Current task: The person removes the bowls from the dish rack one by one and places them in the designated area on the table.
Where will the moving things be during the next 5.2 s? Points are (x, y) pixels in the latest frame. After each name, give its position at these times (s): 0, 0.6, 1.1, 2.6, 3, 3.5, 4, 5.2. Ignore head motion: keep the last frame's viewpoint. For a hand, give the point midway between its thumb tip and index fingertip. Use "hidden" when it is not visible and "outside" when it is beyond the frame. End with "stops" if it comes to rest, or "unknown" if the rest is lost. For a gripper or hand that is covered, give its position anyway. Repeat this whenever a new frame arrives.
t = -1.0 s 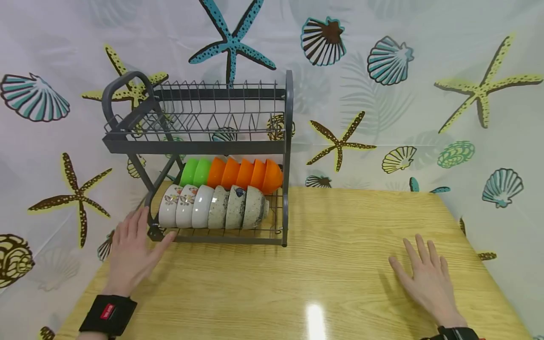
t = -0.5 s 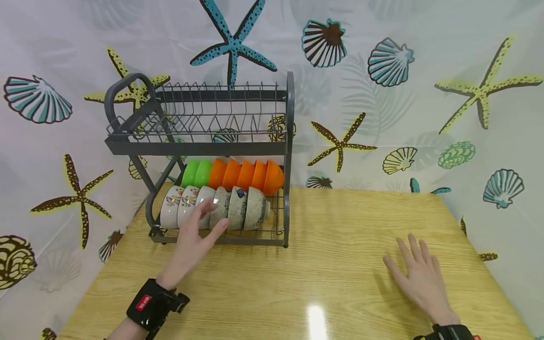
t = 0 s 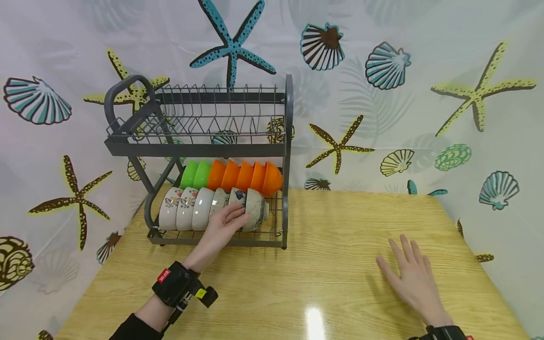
gray ceramic bowl with blue fish: (256, 210) (257, 209) (259, 209) (307, 225) (313, 224) (330, 220) (336, 214) (336, 209)
left hand: (248, 207) (259, 211) (256, 207) (300, 244) (303, 238) (312, 259) (312, 265) (257, 218)
right hand: (380, 245) (373, 244) (367, 237) (306, 237) (318, 250) (329, 241) (331, 231) (329, 224)

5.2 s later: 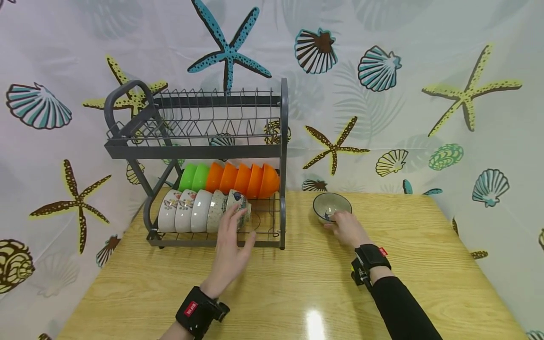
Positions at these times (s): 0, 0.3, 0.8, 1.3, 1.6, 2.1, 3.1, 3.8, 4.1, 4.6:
gray ceramic bowl with blue fish: (238, 208) (238, 208) (237, 209) (238, 209) (238, 209) (239, 208) (244, 206) (261, 221) (270, 228) (294, 246)
left hand: (254, 219) (243, 210) (237, 204) (239, 203) (239, 202) (239, 201) (243, 206) (261, 234) (272, 245) (290, 266)
right hand: (326, 224) (326, 224) (328, 223) (335, 232) (338, 238) (340, 244) (348, 243) (349, 241) (348, 242) (344, 245)

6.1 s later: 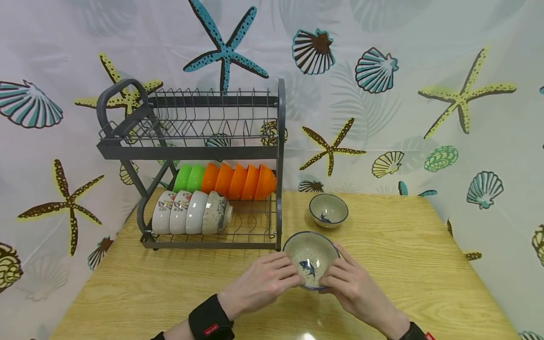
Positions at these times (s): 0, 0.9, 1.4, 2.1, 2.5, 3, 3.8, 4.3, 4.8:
gray ceramic bowl with blue fish: (311, 260) (327, 232) (329, 213) (331, 203) stops
left hand: (299, 275) (289, 265) (287, 272) (285, 275) (275, 270) (247, 245) (221, 217) (214, 209) (217, 207)
right hand: (320, 280) (330, 252) (332, 231) (329, 218) (327, 218) (326, 219) (329, 227) (335, 238) (339, 247)

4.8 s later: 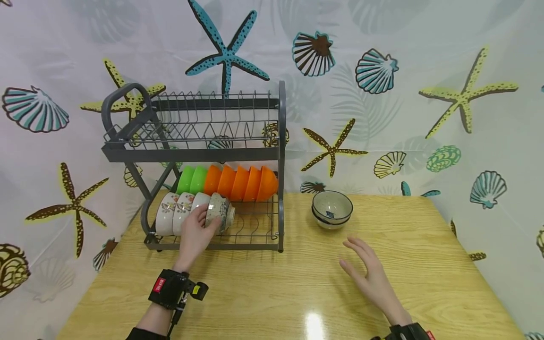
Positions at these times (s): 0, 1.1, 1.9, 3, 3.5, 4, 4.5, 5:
gray ceramic bowl with blue fish: (220, 213) (223, 212) (249, 225) (294, 256) (296, 257) (303, 255) (320, 233) (331, 208)
left hand: (219, 208) (223, 208) (251, 239) (282, 273) (284, 273) (293, 267) (276, 260) (258, 256)
right hand: (341, 248) (344, 249) (342, 247) (300, 265) (301, 283) (309, 279) (324, 256) (332, 227)

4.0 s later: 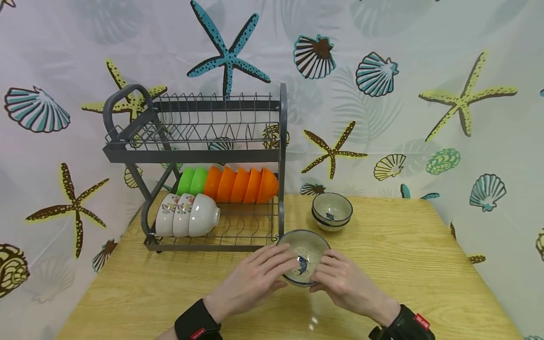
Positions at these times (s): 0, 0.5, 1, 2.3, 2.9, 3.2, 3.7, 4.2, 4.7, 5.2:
gray ceramic bowl with blue fish: (303, 257) (321, 235) (332, 210) (335, 201) stops
left hand: (293, 268) (276, 261) (258, 257) (241, 255) (243, 256) (244, 256) (237, 246) (224, 234) (211, 218) (206, 207)
right hand: (309, 281) (324, 258) (332, 229) (330, 214) (327, 218) (327, 218) (325, 215) (331, 221) (335, 235) (342, 240)

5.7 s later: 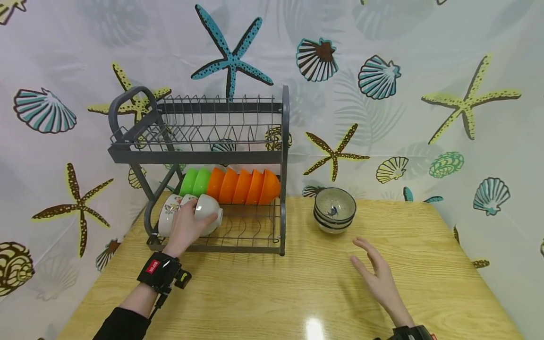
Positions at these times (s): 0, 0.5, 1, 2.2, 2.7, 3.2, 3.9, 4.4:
white bowl with dark rim: (208, 214) (209, 214) (209, 214) (234, 220) (246, 232) (262, 248) (288, 272) (294, 274)
left hand: (211, 205) (217, 209) (215, 205) (240, 226) (254, 247) (267, 270) (285, 295) (286, 298)
right hand: (349, 244) (352, 248) (352, 250) (357, 253) (352, 254) (337, 260) (304, 282) (299, 299)

